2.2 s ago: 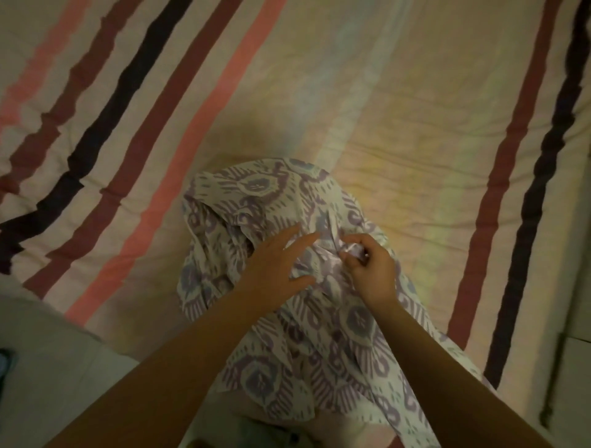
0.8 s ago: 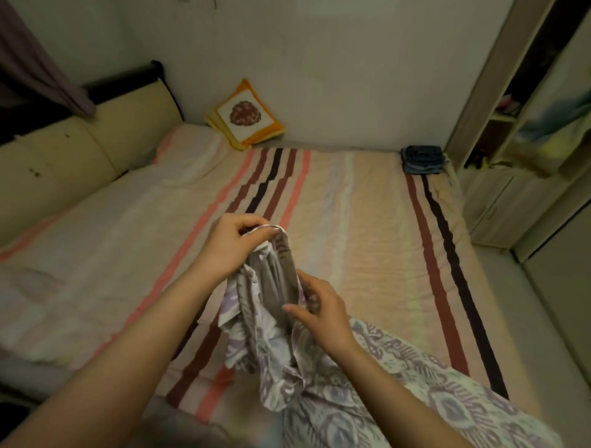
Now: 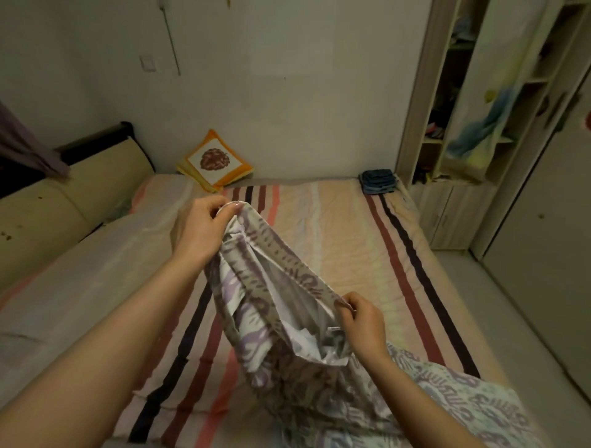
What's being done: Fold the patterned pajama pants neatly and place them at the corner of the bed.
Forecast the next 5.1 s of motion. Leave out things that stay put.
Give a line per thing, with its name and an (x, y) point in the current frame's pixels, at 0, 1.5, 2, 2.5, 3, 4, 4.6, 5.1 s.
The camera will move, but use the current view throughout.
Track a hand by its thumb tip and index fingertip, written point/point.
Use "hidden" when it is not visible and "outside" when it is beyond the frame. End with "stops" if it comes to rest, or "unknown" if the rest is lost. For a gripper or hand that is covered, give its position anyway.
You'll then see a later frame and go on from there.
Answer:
white and purple patterned pajama pants: (309, 369) (247, 272) (252, 258) (212, 265) (161, 246) (132, 147) (210, 135) (270, 188)
left hand: (241, 196)/(235, 217) (97, 142)/(122, 102) (87, 122)/(82, 85) outside outside unknown
right hand: (340, 302)/(338, 315) (338, 96)/(335, 130) (334, 59)/(327, 107) (319, 219)/(238, 105) (239, 89)/(234, 75) outside outside (318, 73)/(326, 86)

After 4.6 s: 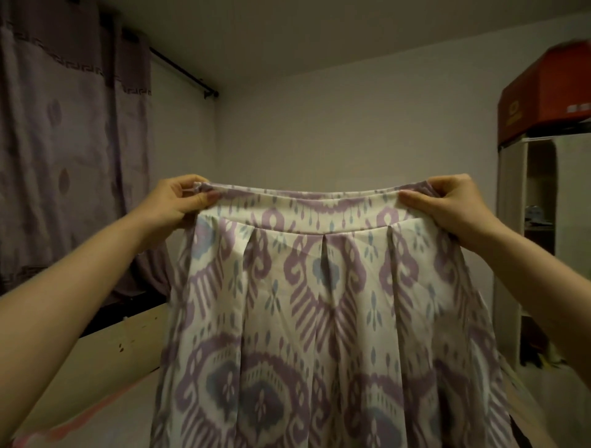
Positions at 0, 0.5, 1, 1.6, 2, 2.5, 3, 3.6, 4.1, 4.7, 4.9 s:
white and purple patterned pajama pants: (328, 333) (355, 361) (360, 424) outside outside outside (327, 384) (329, 299) (319, 256) (322, 269) (327, 287)
left hand: (218, 193)/(218, 195) (282, 273)/(281, 276) (310, 341)/(309, 342) (351, 384)/(354, 383) (355, 401)/(354, 385) (330, 390)/(336, 371) (303, 321)/(309, 302) (300, 222)/(300, 205) (293, 172)/(291, 155) (292, 193)/(295, 177) (300, 215)/(303, 200)
right hand: (397, 193)/(410, 207) (397, 273)/(404, 282) (390, 347)/(397, 357) (358, 379)/(355, 389) (382, 384)/(357, 386) (349, 400)/(359, 367) (337, 325)/(342, 326) (333, 219)/(338, 215) (328, 166)/(331, 163) (334, 181)/(341, 182) (339, 207)/(349, 214)

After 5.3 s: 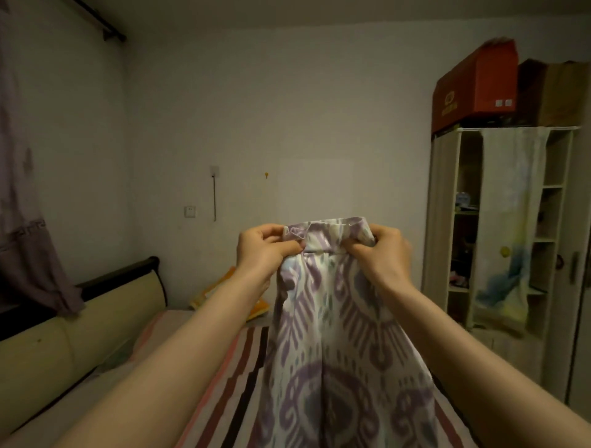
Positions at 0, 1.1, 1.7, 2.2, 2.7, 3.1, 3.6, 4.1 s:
white and purple patterned pajama pants: (337, 351) (336, 397) (327, 360) (320, 328) (359, 362) (409, 377) (390, 416) (348, 433)
left hand: (305, 248)/(295, 235) (347, 280)/(336, 252) (319, 237)/(311, 210) (316, 233)/(291, 167) (379, 364)/(330, 233) (402, 393)/(411, 323) outside/(378, 373) outside/(351, 413)
right hand: (347, 240)/(351, 243) (332, 280)/(334, 259) (321, 261)/(325, 207) (319, 204)/(321, 152) (343, 190)/(346, 141) (377, 174)/(384, 121) (409, 218)/(413, 177) (345, 310)/(353, 285)

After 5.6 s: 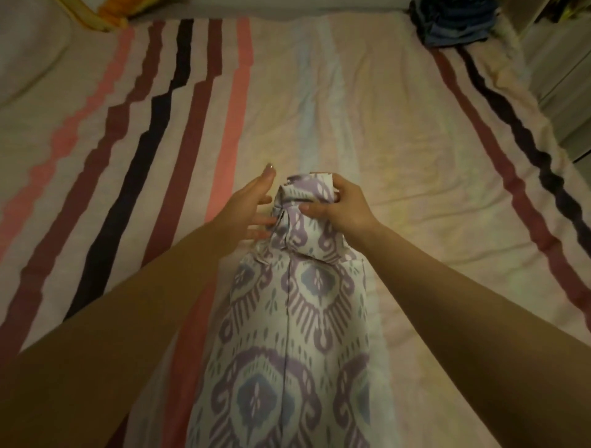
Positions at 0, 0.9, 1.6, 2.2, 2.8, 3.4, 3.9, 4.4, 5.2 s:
white and purple patterned pajama pants: (294, 337) (287, 391) (286, 374) (286, 383) outside outside outside outside outside
left hand: (279, 165)/(279, 176) (276, 306)/(276, 297) (298, 296)/(291, 239) (291, 275)/(291, 256) outside outside outside/(276, 424) (282, 437)/(286, 332) (279, 304)/(269, 262)
right hand: (300, 210)/(308, 188) (302, 323)/(297, 312) (309, 280)/(330, 232) (322, 269)/(325, 268) outside outside outside/(307, 428) (301, 418)/(318, 344) (308, 319)/(312, 284)

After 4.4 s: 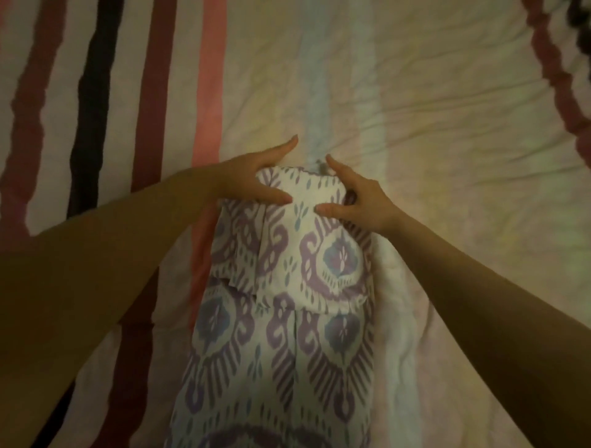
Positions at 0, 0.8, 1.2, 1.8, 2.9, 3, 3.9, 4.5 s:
white and purple patterned pajama pants: (282, 309) (303, 239) (295, 292) (303, 339) (302, 329) (302, 328) (332, 309) (328, 318)
left hand: (301, 202)/(298, 138) (293, 90)/(280, 48) (293, 176)/(286, 152) (284, 341)/(279, 306) (297, 236)/(289, 188) (300, 243)/(293, 214) (319, 341)/(307, 292) (325, 369)/(302, 284)
right hand: (314, 205)/(328, 156) (323, 105)/(326, 71) (327, 189)/(330, 161) (344, 352)/(348, 303) (326, 226)/(325, 186) (323, 231)/(328, 217) (377, 317)/(368, 299) (334, 361)/(341, 282)

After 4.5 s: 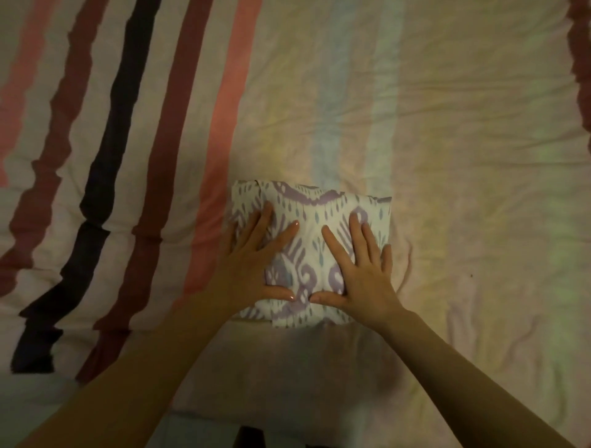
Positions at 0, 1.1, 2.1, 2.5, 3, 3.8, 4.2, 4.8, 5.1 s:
white and purple patterned pajama pants: (309, 254) (303, 265) hidden hidden hidden hidden hidden hidden hidden
left hand: (299, 295)/(291, 222) (282, 275)/(250, 208) unknown
right hand: (307, 289)/(327, 228) (319, 275)/(342, 221) unknown

